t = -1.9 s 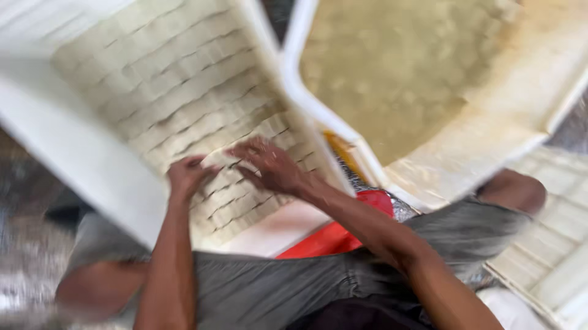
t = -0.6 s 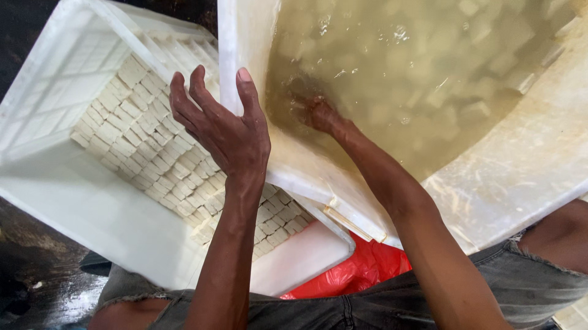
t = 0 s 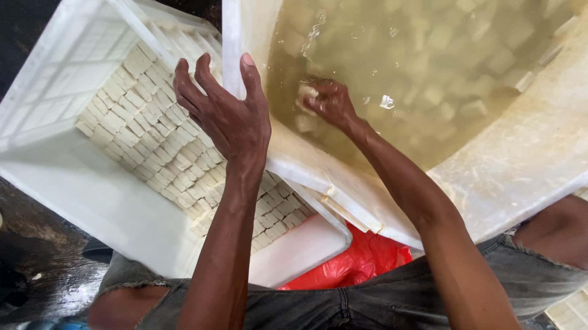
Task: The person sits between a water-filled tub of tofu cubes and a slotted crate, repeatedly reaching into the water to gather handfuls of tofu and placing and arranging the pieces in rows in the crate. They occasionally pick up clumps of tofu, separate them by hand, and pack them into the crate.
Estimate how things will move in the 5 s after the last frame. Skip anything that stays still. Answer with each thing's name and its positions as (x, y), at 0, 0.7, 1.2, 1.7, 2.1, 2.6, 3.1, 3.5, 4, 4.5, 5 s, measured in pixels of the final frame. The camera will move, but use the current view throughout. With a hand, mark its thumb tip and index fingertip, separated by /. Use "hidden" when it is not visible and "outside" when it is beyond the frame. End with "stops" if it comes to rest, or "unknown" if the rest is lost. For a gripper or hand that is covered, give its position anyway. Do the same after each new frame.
white plastic tub of water and tofu: (413, 64) (411, 63) (394, 66) stops
handful of white tofu pieces: (308, 95) (302, 111) (224, 166) (208, 187) (207, 187) (212, 191) (212, 191) (212, 191) (212, 191) (212, 191) hidden
handful of white tofu pieces: hidden hidden hidden hidden hidden hidden hidden (358, 129) (355, 106) (215, 168) (183, 203)
left hand: (249, 62)/(206, 59) (255, 57)/(208, 54) (143, 186)/(142, 172) (182, 184)/(184, 178) (203, 192)/(196, 181) (216, 191)/(203, 184) (200, 208)/(186, 204) (199, 214)/(194, 203) (205, 198)/(183, 192) (234, 180)/(190, 182) (243, 168)/(203, 172)
right hand: (294, 97)/(296, 83) (292, 114)/(295, 85) (215, 199)/(200, 151) (208, 193)/(194, 188) (199, 205)/(186, 191) (254, 198)/(246, 184) (363, 107)/(381, 91) (344, 130)/(345, 109) (347, 107)/(344, 100) (217, 177)/(209, 150) (185, 208)/(171, 198)

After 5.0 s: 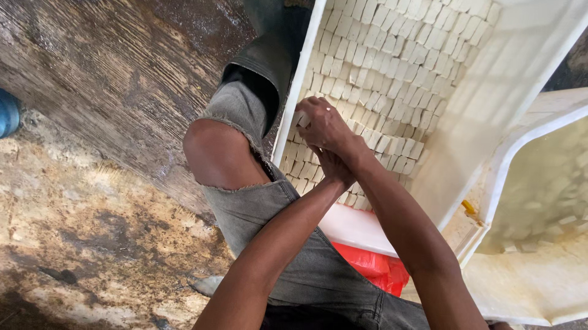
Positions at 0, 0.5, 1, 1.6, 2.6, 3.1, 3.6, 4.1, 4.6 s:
white plastic tub of water and tofu: (533, 206) (533, 206) (533, 206) outside (545, 227) (551, 234) (575, 239) (581, 241) outside
handful of white tofu pieces: hidden hidden hidden hidden (498, 245) (474, 228) (473, 230) (485, 209) (493, 214)
left hand: (373, 152)/(335, 116) (363, 138)/(327, 109) (416, 102)/(379, 71) (490, 124)/(492, 89) (462, 125)/(472, 96) (463, 129)/(471, 100) (472, 135)/(481, 109) (472, 136)/(481, 111) (477, 136)/(484, 112)
right hand: (299, 124)/(296, 103) (285, 109)/(287, 88) (391, 81)/(409, 56) (454, 201)/(474, 201) (511, 240)/(512, 242) (476, 222)/(480, 223) (473, 220)/(487, 229) (474, 199)/(507, 201) (494, 211)/(505, 214)

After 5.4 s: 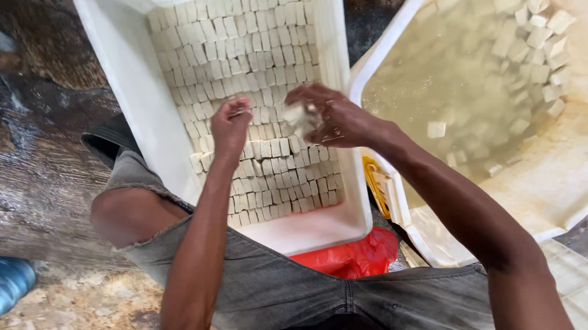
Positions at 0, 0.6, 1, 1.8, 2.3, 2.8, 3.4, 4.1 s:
white plastic tub of water and tofu: (478, 110) (478, 110) (478, 110) (478, 110) (501, 127) (494, 118) (486, 120) (486, 118)
handful of white tofu pieces: (301, 116) (300, 118) (305, 123) (311, 130) hidden hidden hidden hidden
left hand: (252, 108)/(250, 93) (309, 121)/(301, 103) (308, 123)/(299, 110) (309, 133)/(295, 111) (366, 69)/(328, 48) (368, 70)/(330, 53) (367, 70)/(330, 53) (365, 67)/(325, 51)
right hand: (308, 139)/(290, 102) (321, 130)/(297, 110) (311, 124)/(304, 108) (370, 163)/(369, 155) (401, 146)/(402, 138) (371, 114)/(386, 100) (358, 114)/(368, 101) (351, 125)/(365, 108)

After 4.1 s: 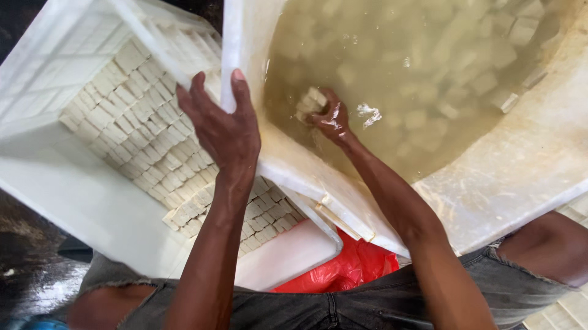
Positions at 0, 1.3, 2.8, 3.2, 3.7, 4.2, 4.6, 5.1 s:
white plastic tub of water and tofu: (404, 73) (371, 77) (420, 95) (413, 90) (406, 93) (412, 97) (416, 83) (364, 58)
handful of white tofu pieces: (311, 104) (204, 164) hidden hidden hidden hidden hidden (202, 165)
handful of white tofu pieces: hidden hidden (348, 109) (337, 117) (325, 127) (305, 128) (319, 99) (309, 76)
left hand: (237, 75)/(196, 73) (220, 159)/(210, 148) (238, 85)/(195, 83) (238, 86)/(197, 83) (240, 85)/(198, 82) (240, 87)/(199, 84) (239, 88)/(199, 84) (247, 91)/(205, 88)
right hand: (299, 112)/(310, 84) (224, 155)/(215, 150) (334, 106)/(343, 99) (313, 133)/(308, 120) (320, 131)/(325, 122) (295, 134)/(303, 114) (308, 103)/(323, 83) (279, 50)/(280, 14)

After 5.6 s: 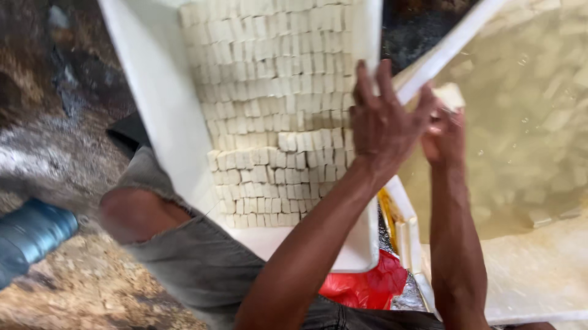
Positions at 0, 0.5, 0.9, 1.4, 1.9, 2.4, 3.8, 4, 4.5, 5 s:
white plastic tub of water and tofu: (510, 147) (341, 196) (341, 196) (341, 196) (341, 196) outside (586, 178) outside outside outside
handful of white tofu pieces: (447, 97) (250, 133) (254, 128) (259, 122) (266, 141) stops
handful of white tofu pieces: hidden hidden hidden hidden hidden hidden (553, 107) (535, 98) (535, 81) (541, 91)
left hand: (431, 94)/(384, 67) (231, 109)/(233, 92) (263, 132)/(262, 112) (259, 127)/(253, 107) (423, 80)/(384, 36) (394, 85)/(364, 70) (381, 105)/(340, 98) (387, 105)/(347, 97) (391, 104)/(354, 99) (393, 104)/(360, 94)
right hand: (438, 90)/(436, 84) (259, 142)/(245, 118) (267, 138)/(255, 113) (275, 126)/(276, 105) (397, 107)/(414, 100) (430, 177)/(447, 178) (560, 93)/outside (534, 96)/(581, 90) (530, 83)/(577, 69) (551, 90)/(574, 81)

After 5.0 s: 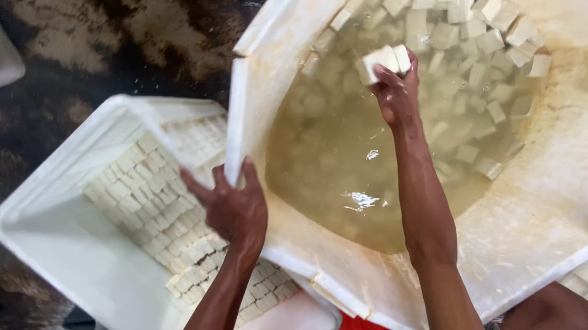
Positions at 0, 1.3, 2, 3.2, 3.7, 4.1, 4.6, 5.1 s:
white plastic tub of water and tofu: (409, 128) (308, 183) (308, 183) (308, 183) (308, 183) (308, 183) (386, 157) (403, 151)
handful of white tofu pieces: (384, 64) (195, 240) (193, 244) hidden hidden hidden hidden hidden
handful of white tofu pieces: hidden hidden hidden (159, 250) (160, 254) (163, 267) (163, 267) hidden
left hand: (249, 164)/(225, 170) (137, 224)/(175, 229) (200, 234)/(191, 240) (199, 224)/(165, 235) (188, 225)/(154, 240) (192, 229)/(161, 250) (268, 199)/(263, 197) (177, 208)/(177, 197)
right hand: (377, 66)/(396, 44) (193, 251)/(163, 246) (348, 104)/(349, 65) (154, 252)/(158, 240) (159, 263)/(158, 250) (156, 274)/(144, 258) (315, 249)/(328, 240) (306, 250)/(304, 240)

